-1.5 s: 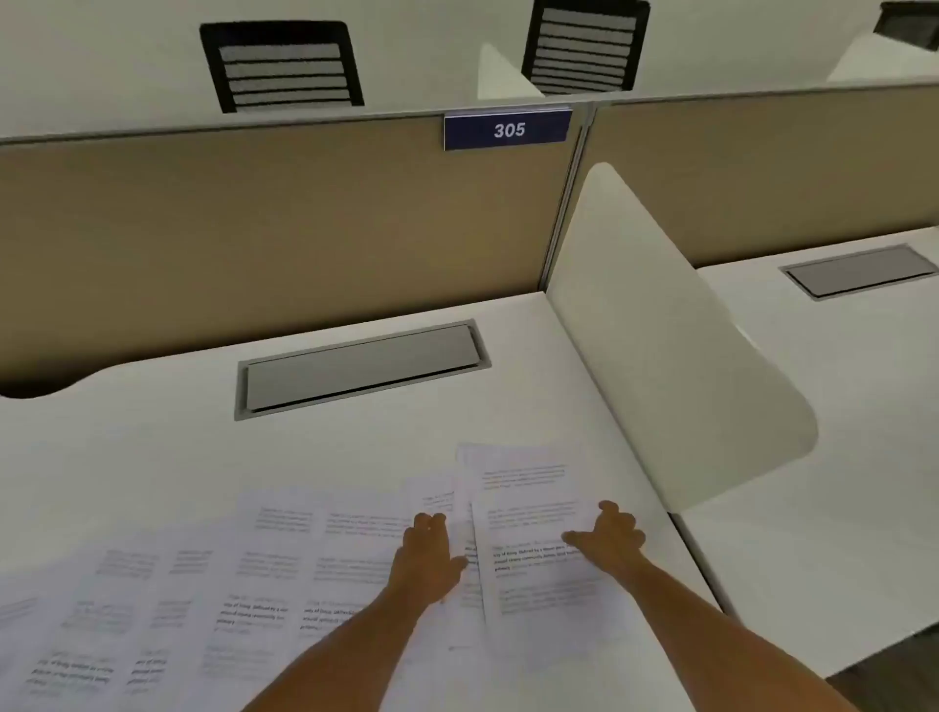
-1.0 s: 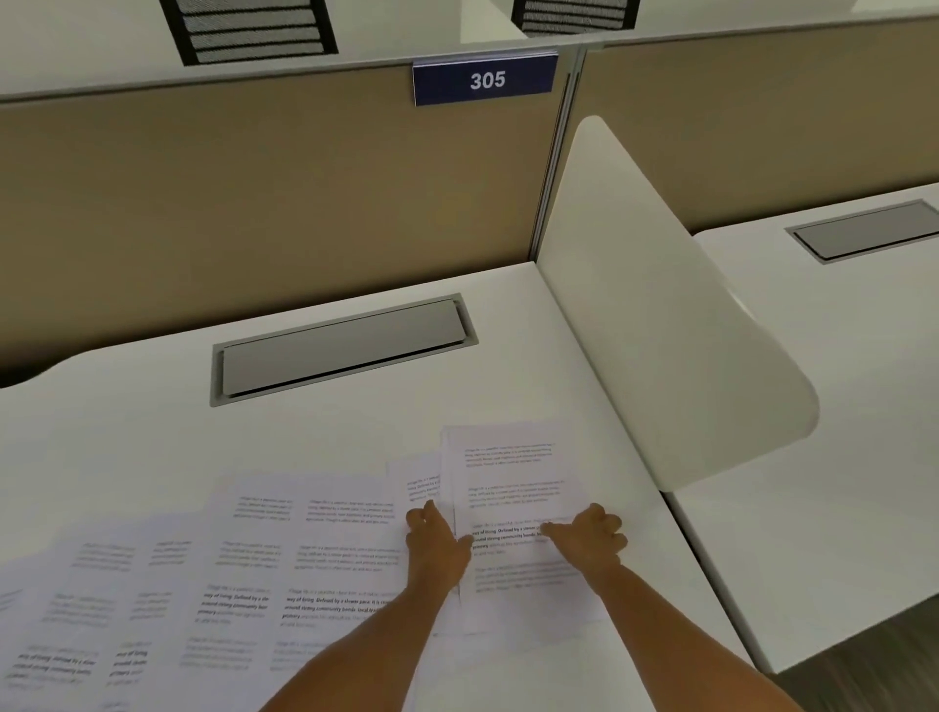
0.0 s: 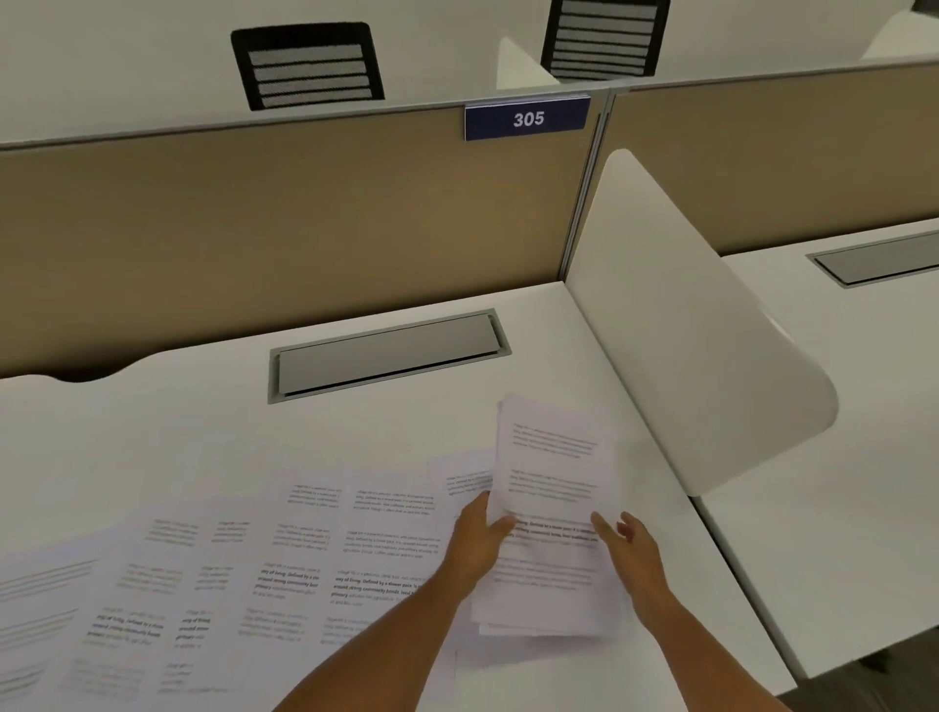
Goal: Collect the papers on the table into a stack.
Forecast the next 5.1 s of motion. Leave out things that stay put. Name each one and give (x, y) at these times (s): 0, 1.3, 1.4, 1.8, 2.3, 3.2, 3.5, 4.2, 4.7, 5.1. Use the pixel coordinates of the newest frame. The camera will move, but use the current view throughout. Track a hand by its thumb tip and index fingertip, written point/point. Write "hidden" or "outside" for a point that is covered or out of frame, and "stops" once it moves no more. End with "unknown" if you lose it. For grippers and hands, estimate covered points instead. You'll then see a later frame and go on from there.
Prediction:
stack of printed white papers: (552, 521) (503, 543) (506, 545) (499, 552) (410, 567) (391, 580) (394, 585) (329, 601) (295, 587) (306, 583)
left hand: (515, 514)/(513, 488) (469, 545)/(443, 542) (464, 546)/(447, 541) (461, 544)/(459, 528) (359, 557)/(361, 537) (351, 568)/(321, 553) (353, 571)/(326, 567) (272, 591)/(276, 572) (237, 573)/(247, 566) (255, 568)/(236, 554)
right hand: (592, 518)/(612, 516) (541, 533)/(564, 512) (542, 534)/(568, 510) (532, 549)/(540, 561) (448, 565)/(453, 555) (411, 585)/(457, 569) (416, 597)/(443, 590) (357, 613)/(360, 586) (338, 592)/(323, 589) (339, 587)/(374, 561)

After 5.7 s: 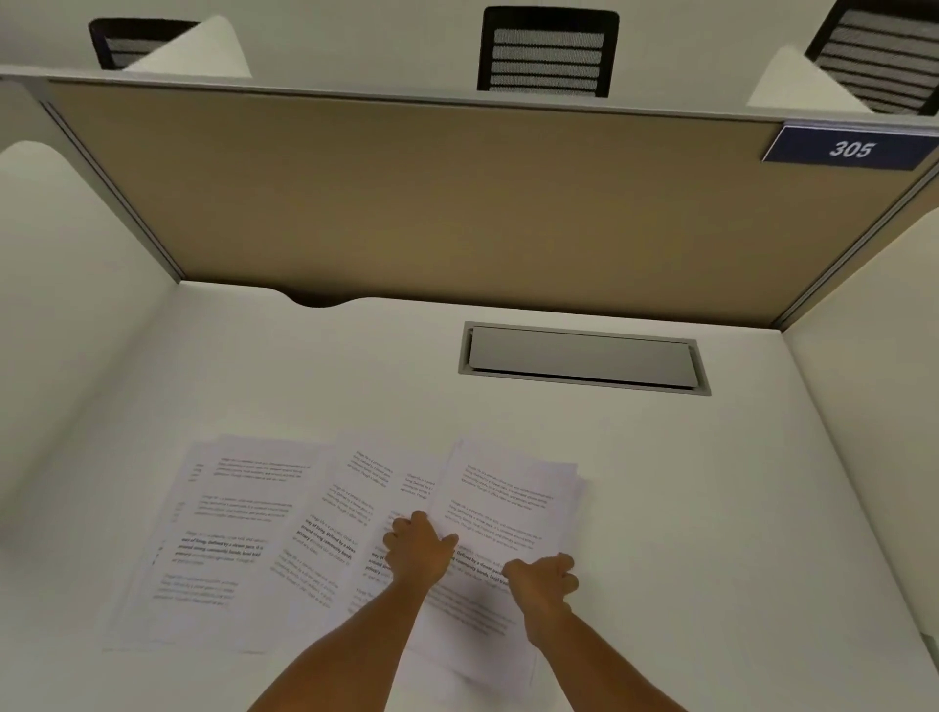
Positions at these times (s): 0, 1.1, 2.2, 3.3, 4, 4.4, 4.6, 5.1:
stack of printed white papers: (484, 562) (496, 607) (480, 570) (447, 626) (422, 587) (416, 576) (407, 574) (358, 565)
left hand: (456, 534)/(421, 518) (464, 596)/(425, 559) (442, 553)/(420, 529) (401, 610)/(375, 597) (375, 555)/(370, 540) (370, 549)/(364, 540) (364, 552)/(351, 533) (311, 522)/(312, 506)
right hand: (509, 576)/(550, 566) (528, 632)/(534, 607) (505, 589)/(545, 577) (501, 641)/(490, 613) (463, 606)/(486, 589) (452, 602)/(470, 579) (447, 600)/(451, 581) (390, 591)/(393, 581)

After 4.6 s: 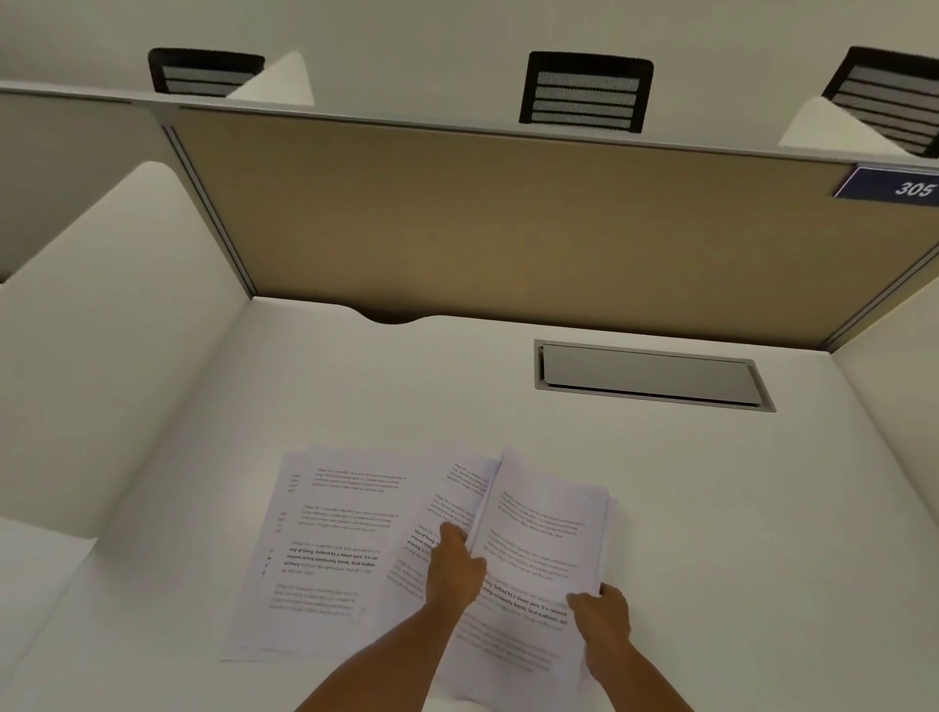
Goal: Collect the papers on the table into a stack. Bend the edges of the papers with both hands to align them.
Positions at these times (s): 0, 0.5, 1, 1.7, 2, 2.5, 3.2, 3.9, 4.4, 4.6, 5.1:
stack of printed white papers: (525, 583) (478, 573) (455, 572) (448, 564) (450, 567) (369, 564) (344, 563) (352, 570) (459, 527) (538, 531) (595, 588)
left hand: (479, 561)/(465, 542) (429, 531)/(421, 516) (408, 534)/(392, 513) (414, 536)/(387, 518) (404, 539)/(396, 536) (320, 544)/(315, 535) (300, 538)/(276, 540) (311, 556)/(303, 543) (410, 539)/(406, 505) (478, 563)/(475, 510) (527, 586)/(539, 544)
right hand: (569, 607)/(566, 589) (514, 598)/(513, 589) (491, 600)/(501, 583) (480, 571)/(521, 562) (480, 579)/(488, 568) (406, 560)/(399, 550) (376, 555)/(405, 540) (379, 558)/(382, 556) (503, 522)/(504, 502) (583, 535)/(580, 517) (646, 581)/(644, 553)

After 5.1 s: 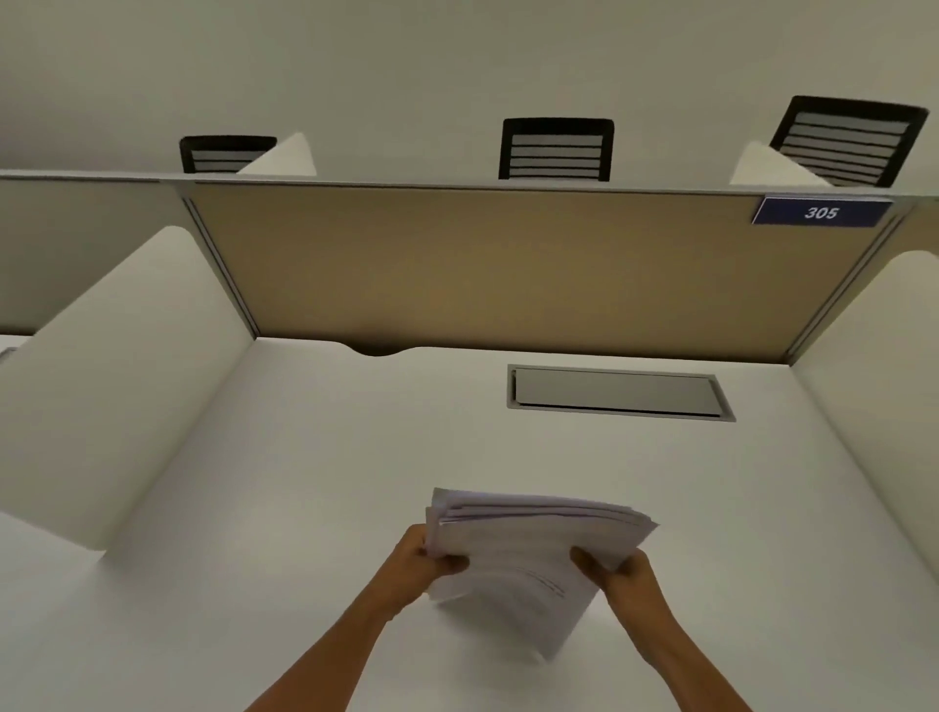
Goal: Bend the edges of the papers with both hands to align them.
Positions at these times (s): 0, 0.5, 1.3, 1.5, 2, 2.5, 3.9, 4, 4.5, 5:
stack of printed white papers: (528, 562) (516, 546) (523, 547) (525, 531) (521, 533) (523, 554) (506, 531) (505, 534) (501, 544) (503, 546)
left hand: (468, 562)/(479, 525) (473, 563)/(473, 528) (485, 545)/(489, 523) (484, 527)/(487, 510) (473, 546)/(482, 535) (478, 590)/(487, 581) (437, 514)/(437, 514) (435, 517)/(437, 516) (430, 543)/(437, 522) (428, 547)/(436, 522)
right hand: (571, 553)/(573, 531) (555, 547)/(557, 517) (561, 537)/(554, 524) (563, 529)/(557, 517) (565, 544)/(552, 540) (561, 581)/(552, 594) (582, 552)/(578, 540) (579, 553)/(576, 539) (572, 558)/(569, 546) (574, 560)/(568, 548)

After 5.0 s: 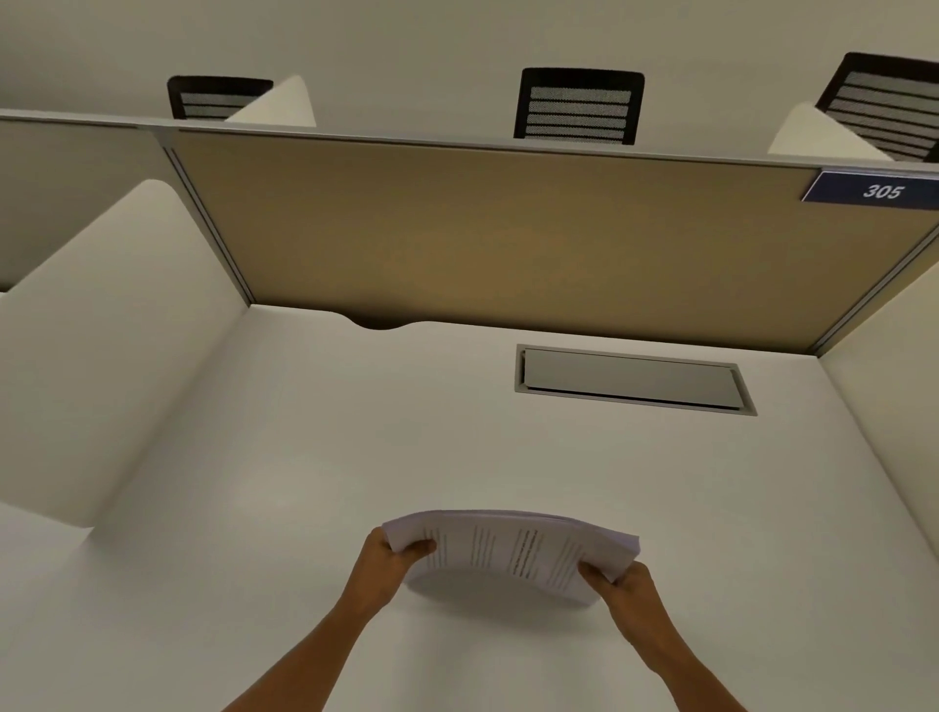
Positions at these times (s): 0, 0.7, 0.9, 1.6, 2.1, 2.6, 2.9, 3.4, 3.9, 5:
stack of printed white papers: (508, 549) (507, 555) (509, 550) (511, 549) (513, 547) (513, 543) (511, 537) (509, 541) (493, 540) (546, 560)
left hand: (428, 547)/(438, 521) (435, 545)/(442, 533) (433, 542)/(441, 528) (439, 540)/(445, 520) (440, 556)/(450, 543) (440, 564)/(437, 548) (435, 556)/(434, 540) (431, 568)/(427, 552) (424, 559)/(421, 546) (495, 509)/(499, 516)
right hand: (583, 566)/(577, 554) (583, 567)/(581, 551) (586, 562)/(584, 549) (587, 562)/(588, 544) (582, 577)/(580, 563) (577, 579)/(577, 567) (578, 579)/(580, 563) (576, 586)/(574, 584) (571, 568)/(563, 567) (572, 508)/(565, 515)

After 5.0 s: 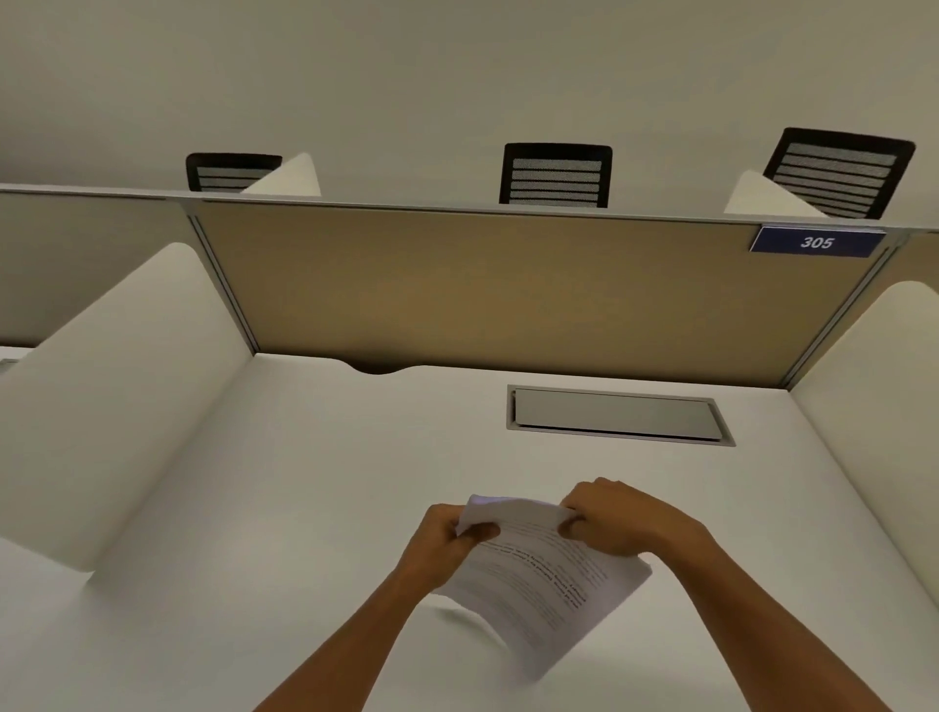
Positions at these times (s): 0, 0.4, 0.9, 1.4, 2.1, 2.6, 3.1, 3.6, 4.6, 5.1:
stack of printed white papers: (537, 575) (512, 554) (509, 551) (506, 546) (504, 555) (505, 563) (519, 562) (546, 569) (495, 563) (492, 564)
left hand: (489, 530)/(492, 537) (472, 519)/(481, 521) (471, 525)/(470, 533) (467, 527)/(472, 524) (459, 542)/(467, 533) (462, 559)/(470, 545) (463, 511)/(406, 434) (488, 513)/(509, 513) (434, 564)/(437, 555) (429, 575)/(434, 564)
right hand: (558, 523)/(553, 533) (586, 545)/(570, 529) (558, 536)/(549, 546) (554, 542)/(545, 543) (554, 555)/(541, 557) (551, 574)/(542, 578) (561, 544)/(549, 549) (558, 537)/(552, 540) (569, 587)/(556, 586) (572, 583)/(557, 586)

